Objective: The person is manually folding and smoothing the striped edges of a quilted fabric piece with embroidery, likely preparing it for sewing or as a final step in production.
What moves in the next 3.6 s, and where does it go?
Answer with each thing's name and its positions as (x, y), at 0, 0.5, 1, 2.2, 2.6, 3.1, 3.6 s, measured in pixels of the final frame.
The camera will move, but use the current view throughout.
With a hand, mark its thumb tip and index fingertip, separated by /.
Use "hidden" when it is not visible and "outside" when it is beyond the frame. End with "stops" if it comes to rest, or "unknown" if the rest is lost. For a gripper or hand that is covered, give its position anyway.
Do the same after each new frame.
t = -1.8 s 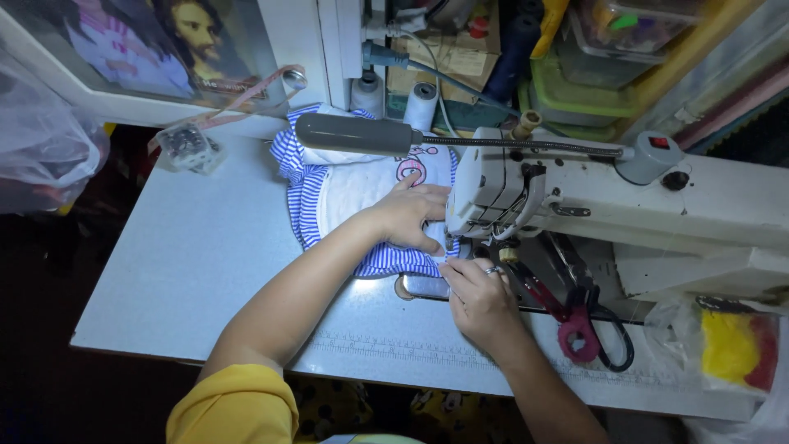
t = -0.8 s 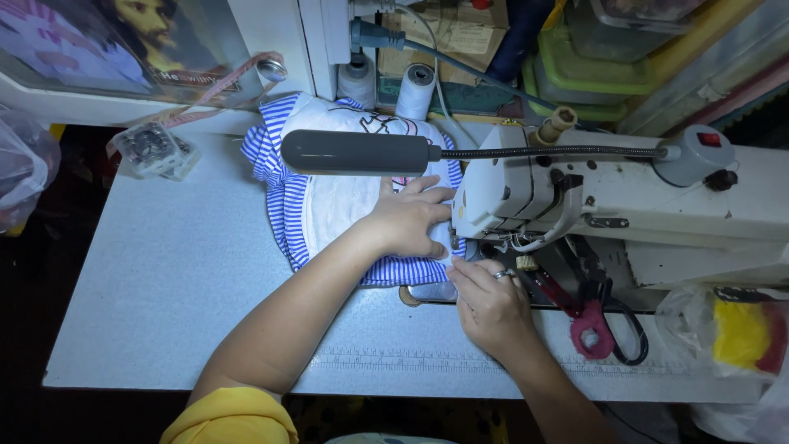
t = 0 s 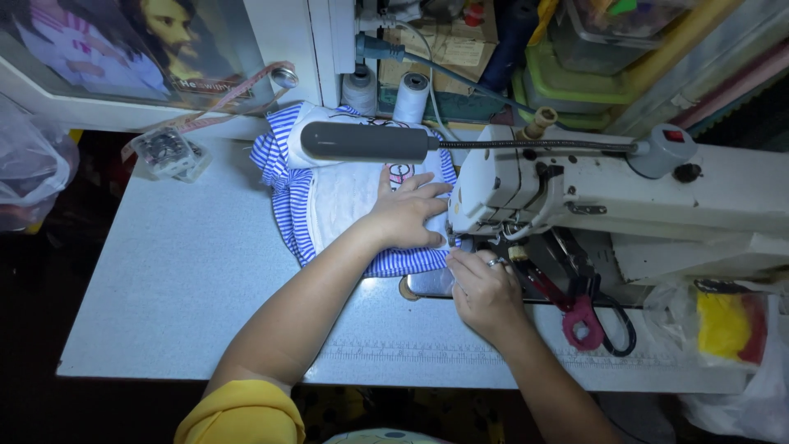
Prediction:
white quilted Dior fabric with blue striped trim: (362, 194) (360, 193) (330, 237) (317, 306) stops
left hand: (444, 242)/(449, 212) (387, 240)/(398, 210) (395, 298)/(393, 257) (438, 280)/(441, 267) (440, 282)/(455, 264) (438, 280)/(451, 259) (438, 282)/(449, 268)
right hand: (461, 274)/(448, 264) (461, 269)/(448, 259) (471, 265)/(463, 257) (473, 284)/(486, 259) (476, 291)/(477, 267) (448, 294)/(452, 267) (466, 258)/(461, 246)

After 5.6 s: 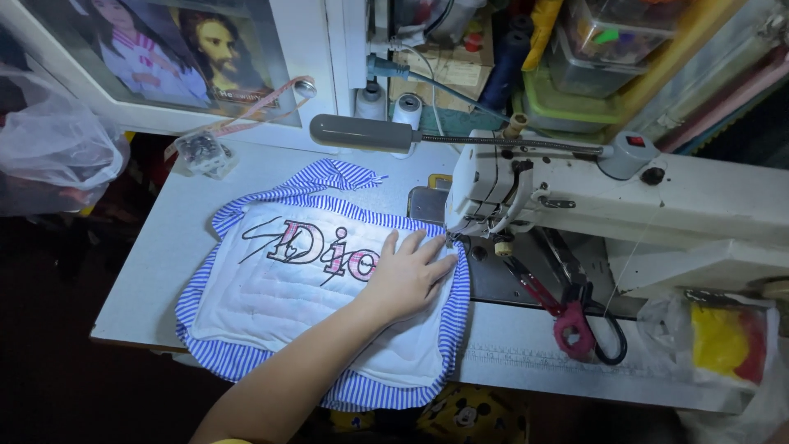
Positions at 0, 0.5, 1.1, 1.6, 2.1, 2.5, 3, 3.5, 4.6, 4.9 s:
left hand: (442, 277)/(454, 257) (442, 276)/(455, 256) (440, 282)/(444, 253) (440, 286)/(447, 254) (438, 285)/(448, 255) (442, 281)/(452, 251) (439, 288)/(449, 260) stops

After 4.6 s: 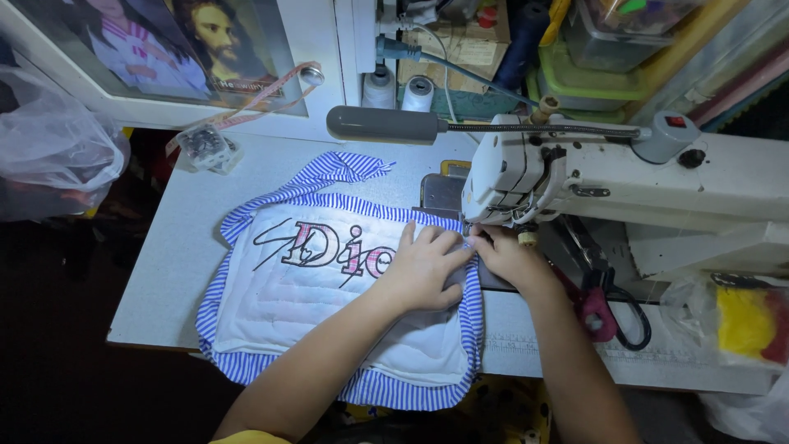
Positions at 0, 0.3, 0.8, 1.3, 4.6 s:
right hand: (471, 247)/(478, 240) (479, 240)/(485, 236) (469, 232)/(484, 227) (475, 232)/(488, 229) unknown

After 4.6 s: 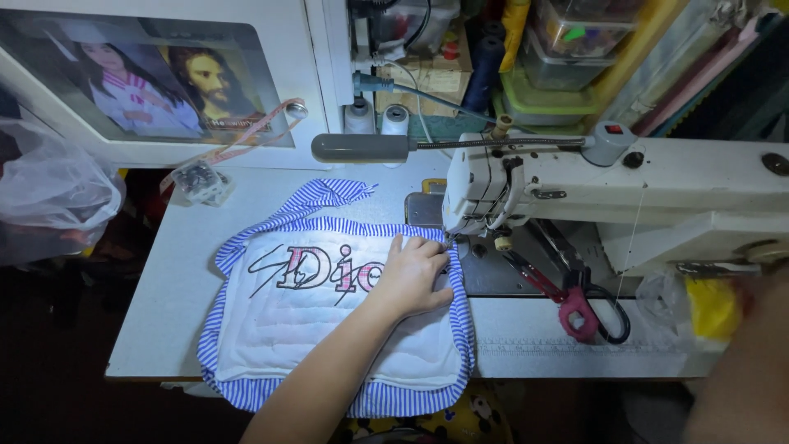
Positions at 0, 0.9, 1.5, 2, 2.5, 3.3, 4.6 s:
white plastic bag of scraps: (775, 384) (775, 384) (775, 384) (775, 384) outside (782, 368) (764, 373)
left hand: (454, 291)/(446, 261) (435, 259)/(441, 236) (417, 214)/(418, 206) (510, 357)/(534, 352) (514, 415)/(516, 373) (423, 401)/(423, 362) (411, 392)/(421, 352)

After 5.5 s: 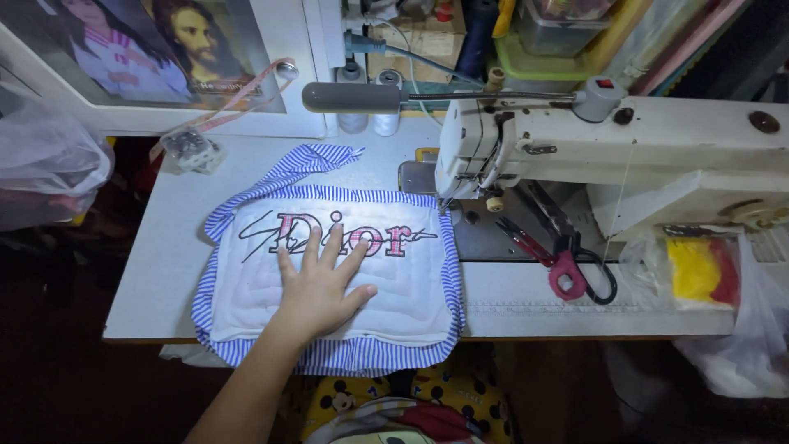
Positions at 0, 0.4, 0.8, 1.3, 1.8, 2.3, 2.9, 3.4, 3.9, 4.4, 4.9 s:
white quilted Dior fabric with blue striped trim: (330, 275) (324, 277) (326, 277) (326, 278) (314, 277) (328, 255) (390, 223) stops
white plastic bag of scraps: (752, 345) (752, 345) (752, 345) (752, 345) (752, 345) (762, 336) (769, 330) (753, 342) (759, 358) (741, 358) (773, 342)
left hand: (373, 284)/(364, 245) (377, 256)/(382, 231) (387, 232)/(389, 206) (382, 231)/(386, 206) (380, 231)/(383, 206) (380, 234)/(382, 208) (489, 315)/(484, 312) (759, 361)/outside (774, 362)/outside (786, 389)/(760, 363) outside

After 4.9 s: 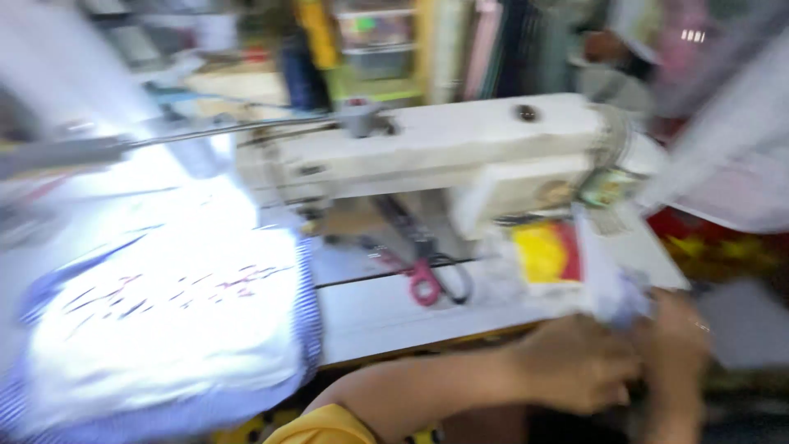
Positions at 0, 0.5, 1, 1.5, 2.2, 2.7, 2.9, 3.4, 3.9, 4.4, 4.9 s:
white quilted Dior fabric with blue striped trim: (166, 331) (166, 331) (168, 351) (171, 348) (174, 345) (173, 349) (176, 347) (178, 348) (171, 351) (170, 349) (164, 346)
white plastic bag of scraps: (610, 290) (578, 298) stops
left hand: (625, 386)/(636, 372) (264, 348)/(277, 354) (256, 340)/(282, 306) (249, 349)/(289, 331) (255, 363)/(292, 343) (252, 354)/(275, 289) (267, 332)/(279, 287) (268, 344)/(282, 303) (262, 343)/(269, 306) (258, 362)/(274, 318) (239, 373)/(274, 331)
right hand: (634, 307)/(645, 294) (345, 343)/(347, 313) (279, 331)/(295, 314) (312, 327)/(319, 314) (305, 326)/(320, 308) (296, 323)/(308, 304) (306, 322)/(316, 307) (305, 336)/(315, 312) (306, 345)/(308, 322) (300, 347)/(296, 326) (293, 354)/(285, 331)

